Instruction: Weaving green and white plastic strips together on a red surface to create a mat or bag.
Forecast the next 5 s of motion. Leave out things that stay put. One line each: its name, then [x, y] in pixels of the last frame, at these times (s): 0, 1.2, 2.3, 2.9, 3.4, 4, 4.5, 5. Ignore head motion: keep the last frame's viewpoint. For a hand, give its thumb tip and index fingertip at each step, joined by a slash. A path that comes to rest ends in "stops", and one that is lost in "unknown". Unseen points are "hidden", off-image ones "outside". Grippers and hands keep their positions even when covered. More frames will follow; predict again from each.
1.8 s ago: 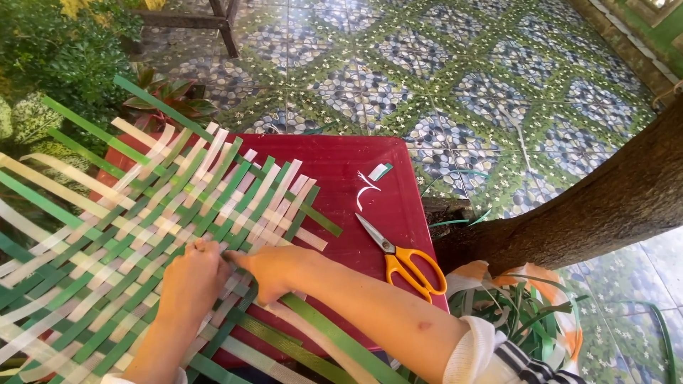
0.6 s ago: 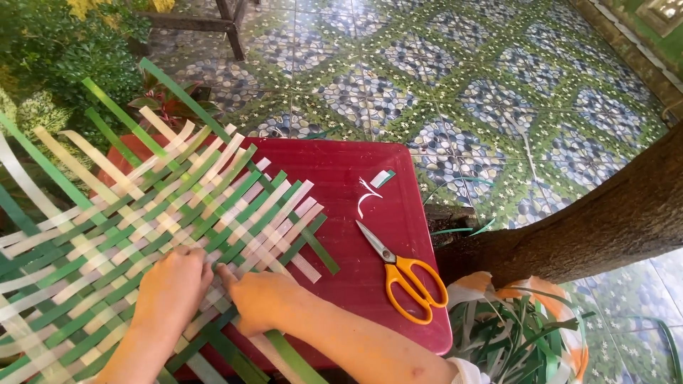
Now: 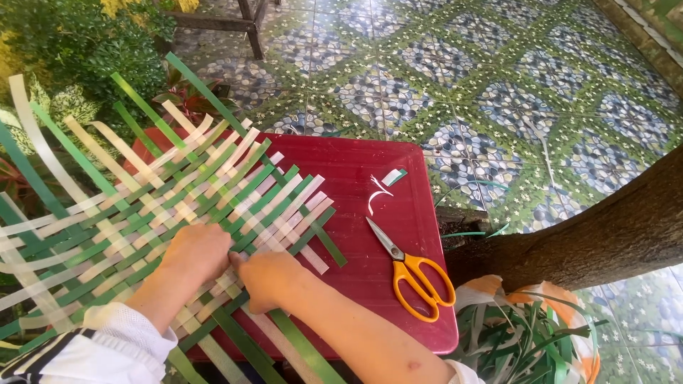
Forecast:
woven green and white plastic mat: [160, 240] [169, 240] [186, 247] [189, 257] [195, 262] [188, 264] stops
long green plastic strip: [297, 339] [295, 334] [318, 325] [381, 293] [381, 282] [392, 285] [390, 293] [394, 292]
left hand: [211, 255]/[213, 266] [209, 252]/[231, 261] [216, 305]/[219, 236] [238, 312]/[222, 252] [251, 317]/[225, 263] [247, 323]/[218, 263] [243, 275]/[227, 273] [244, 266]/[225, 250]
right hand: [258, 302]/[227, 254] [262, 299]/[257, 284] [325, 350]/[313, 306] [395, 296]/[389, 290] [375, 276]/[392, 269] [317, 274]/[335, 278] [305, 270]/[334, 291] [306, 274]/[336, 292]

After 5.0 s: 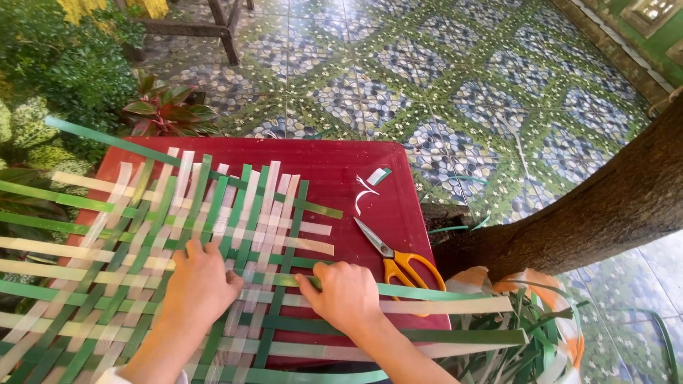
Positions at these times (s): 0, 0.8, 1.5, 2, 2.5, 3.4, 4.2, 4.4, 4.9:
long green plastic strip: [386, 289] [384, 286] [377, 297] [375, 309] [365, 312] [367, 311] [371, 308] [368, 310] [386, 315]
left hand: [232, 274]/[211, 259] [232, 280]/[223, 285] [225, 277]/[214, 290] [237, 283]/[222, 258] [229, 283]/[222, 276] stops
right hand: [297, 277]/[328, 293] [292, 271]/[319, 288] [290, 279]/[311, 290] [291, 300]/[291, 281] [270, 306]/[245, 275] [252, 288]/[235, 276] [276, 291]/[233, 272] [273, 293]/[235, 271] [311, 309]/[313, 288]

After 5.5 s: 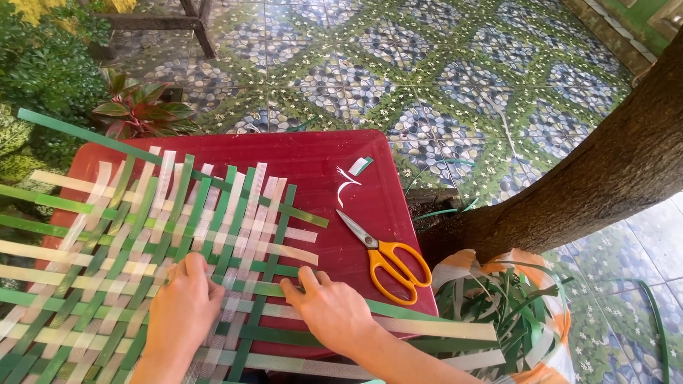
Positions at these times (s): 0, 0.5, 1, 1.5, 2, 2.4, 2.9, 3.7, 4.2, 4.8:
long green plastic strip: [376, 307] [377, 308] [357, 305] [350, 304] [359, 306] [364, 307] [368, 306] [373, 308] [381, 309] [389, 316]
left hand: [212, 288]/[202, 280] [209, 285]/[200, 278] [209, 283]/[200, 278] [215, 282]/[202, 281] [211, 282]/[200, 281] [215, 279]/[202, 288] [204, 285]/[212, 299] [224, 295]/[189, 265] [225, 298]/[191, 264] [206, 288]/[190, 270]
right hand: [314, 312]/[285, 283] [308, 314]/[284, 283] [244, 308]/[222, 280] [255, 301]/[217, 279] [253, 298]/[217, 281] [252, 299]/[217, 278] [245, 289]/[221, 285] [272, 304]/[284, 287] [317, 312]/[284, 285] [302, 309]/[286, 284]

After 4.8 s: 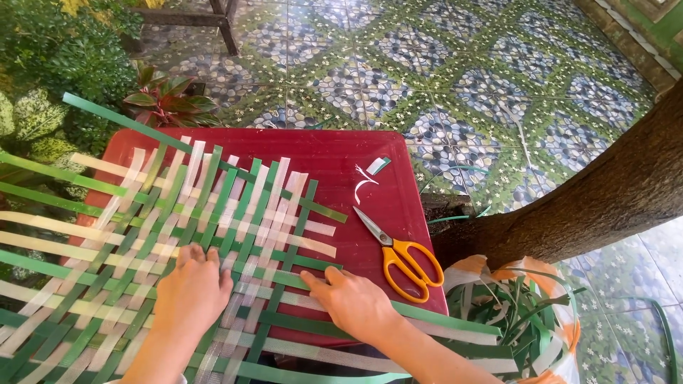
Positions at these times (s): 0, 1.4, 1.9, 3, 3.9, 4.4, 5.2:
woven green and white plastic mat: [169, 267] [179, 251] [179, 249] [179, 253] [176, 252] [177, 254] [171, 258]
long green plastic strip: [400, 309] [459, 318] [461, 318] [468, 329] [461, 322] [457, 335] [343, 295]
left hand: [226, 272]/[211, 254] [230, 271]/[211, 267] [230, 273]/[210, 267] [231, 271]/[209, 260] [232, 270]/[208, 264] [228, 276]/[208, 260] [226, 292]/[213, 248]
right hand: [316, 297]/[302, 272] [289, 296]/[239, 265] [282, 289]/[239, 264] [281, 293]/[241, 268] [271, 288]/[234, 262] [275, 275]/[254, 250] [351, 306]/[358, 308]

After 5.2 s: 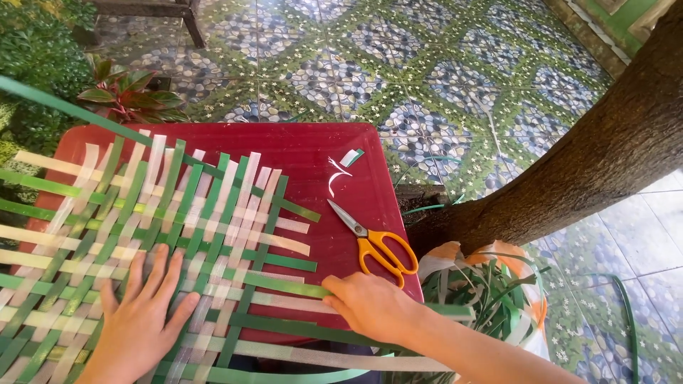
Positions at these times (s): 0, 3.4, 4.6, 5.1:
woven green and white plastic mat: [133, 263] [129, 265] [133, 254] [143, 249]
long green plastic strip: [318, 291] [337, 277] [341, 274] [342, 271]
left hand: [196, 296]/[180, 250] outside/[212, 343] [256, 286]/[242, 241] [265, 293]/[258, 246]
right hand: [326, 301]/[333, 303] [604, 307]/[601, 286] [393, 270]/[386, 267] [387, 267]/[375, 270]

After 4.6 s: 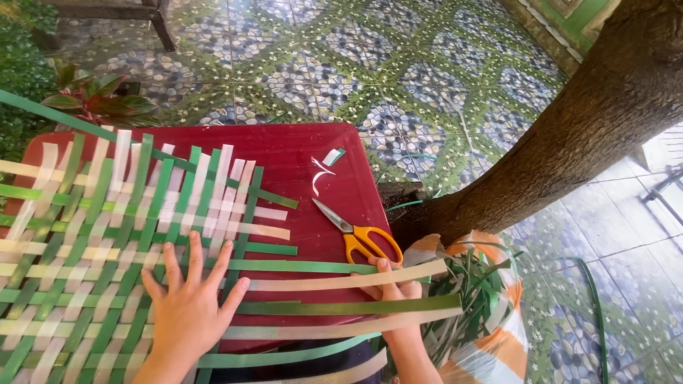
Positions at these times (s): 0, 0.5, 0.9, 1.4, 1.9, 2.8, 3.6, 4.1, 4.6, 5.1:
woven green and white plastic mat: [117, 261] [129, 255] [132, 253] [112, 259] [104, 264] [102, 266] [101, 264] [99, 266] [102, 274] [99, 268]
left hand: [247, 286]/[230, 242] [257, 292]/[247, 245] [279, 316]/[301, 286] [280, 312]/[300, 285] [279, 309]/[300, 285] [233, 285]/[203, 237] [211, 272]/[135, 232] [208, 274]/[142, 236] [209, 275]/[161, 254] [210, 275]/[165, 256]
right hand: [380, 260]/[373, 258] [374, 257]/[363, 262] [357, 259]/[344, 279] [350, 258]/[341, 278] [348, 255]/[336, 275] [345, 255]/[335, 277] [343, 265]/[336, 277] stops

